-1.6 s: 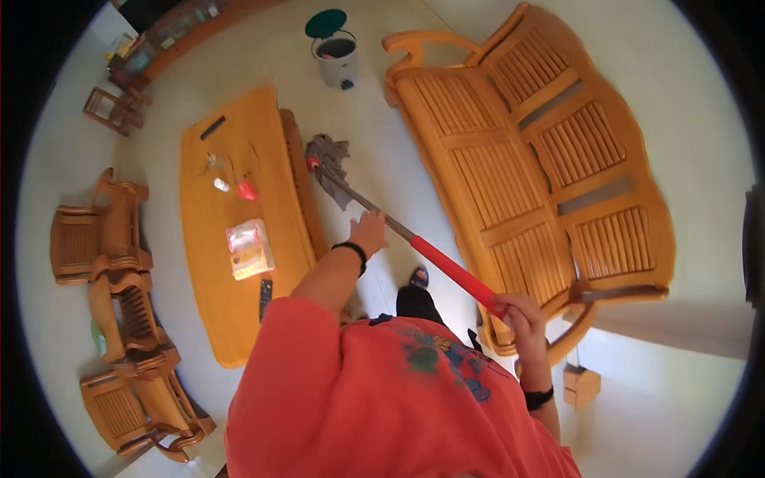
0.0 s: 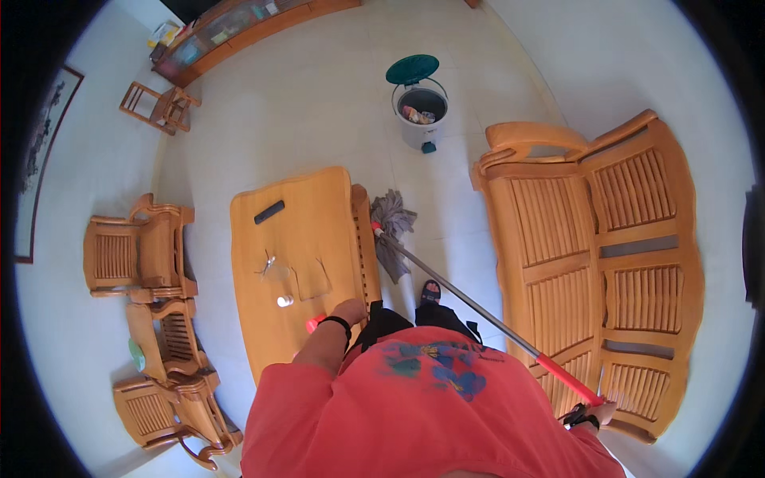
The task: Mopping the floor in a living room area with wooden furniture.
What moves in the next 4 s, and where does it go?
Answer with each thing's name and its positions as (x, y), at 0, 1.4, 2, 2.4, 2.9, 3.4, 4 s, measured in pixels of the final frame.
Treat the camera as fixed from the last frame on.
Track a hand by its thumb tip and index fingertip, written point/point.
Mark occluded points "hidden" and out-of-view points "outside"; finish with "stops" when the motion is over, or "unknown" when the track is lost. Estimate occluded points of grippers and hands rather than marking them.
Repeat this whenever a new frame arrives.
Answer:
string mop with red grip: (484, 314) (468, 311) (474, 265) (460, 220) (341, 155) (294, 138) (323, 95)
left hand: (367, 316)/(363, 314) (341, 321)/(340, 317) (388, 277)/(384, 270) (452, 231)/(449, 211) (363, 173)/(358, 169) (320, 159)/(312, 159) (359, 122)/(352, 123)
right hand: (615, 398)/(612, 398) (630, 411)/(625, 409) (627, 334)/(624, 336) (652, 267)/(645, 275) (423, 116)/(440, 133) (383, 11)/(397, 20) (334, 50)/(352, 52)

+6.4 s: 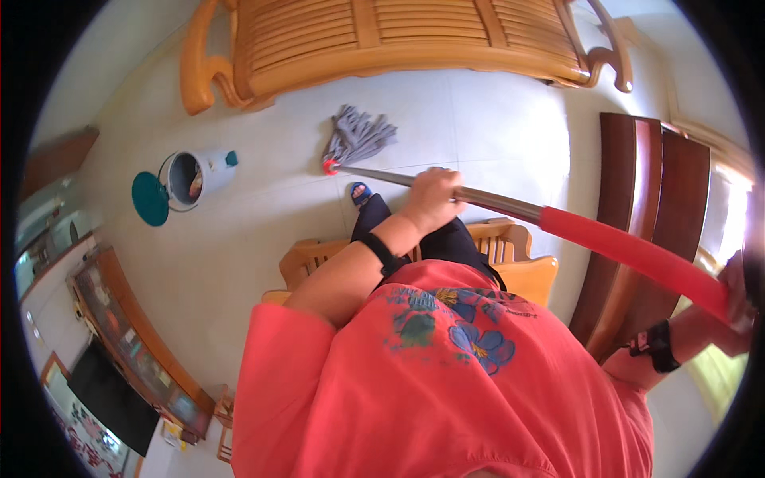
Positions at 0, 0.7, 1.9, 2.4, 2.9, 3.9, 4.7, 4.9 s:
string mop with red grip: (496, 203) (343, 229) (623, 258) (582, 267) (351, 230) (250, 234) (134, 288) (129, 288)
left hand: (463, 196)/(454, 191) (332, 227)/(320, 226) (595, 236)/(599, 228) (554, 250)/(553, 240) (364, 217)/(359, 211) (295, 213)/(291, 212) (188, 246)/(188, 247) (177, 251)/(176, 256)

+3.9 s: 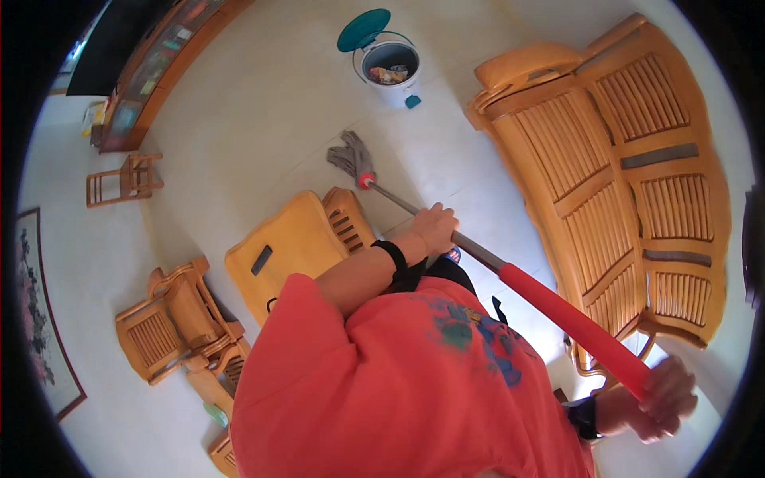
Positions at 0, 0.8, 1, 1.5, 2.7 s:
string mop with red grip: (476, 250) (328, 71) (310, 53) (303, 34) outside
left hand: (447, 236)/(446, 231) (366, 116)/(362, 116) (345, 96)/(338, 96) (337, 94)/(329, 98) (269, 14)/(266, 16)

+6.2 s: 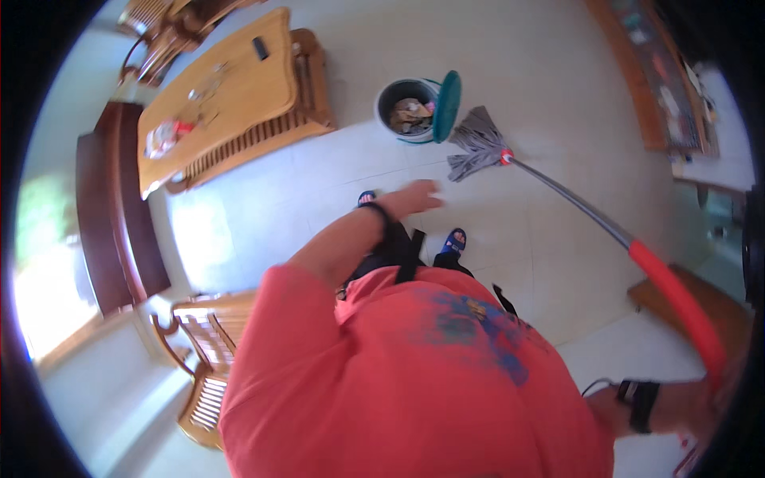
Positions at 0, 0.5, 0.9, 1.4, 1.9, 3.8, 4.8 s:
string mop with red grip: hidden (567, 241) (584, 217) (371, 160) (206, 180) (515, 214) (212, 246)
left hand: (436, 207)/(435, 192) (573, 240)/(583, 201) (568, 234)/(561, 216) (400, 166)/(396, 161) (245, 164)/(238, 163) (516, 227)/(511, 216) (242, 240)/(233, 237)

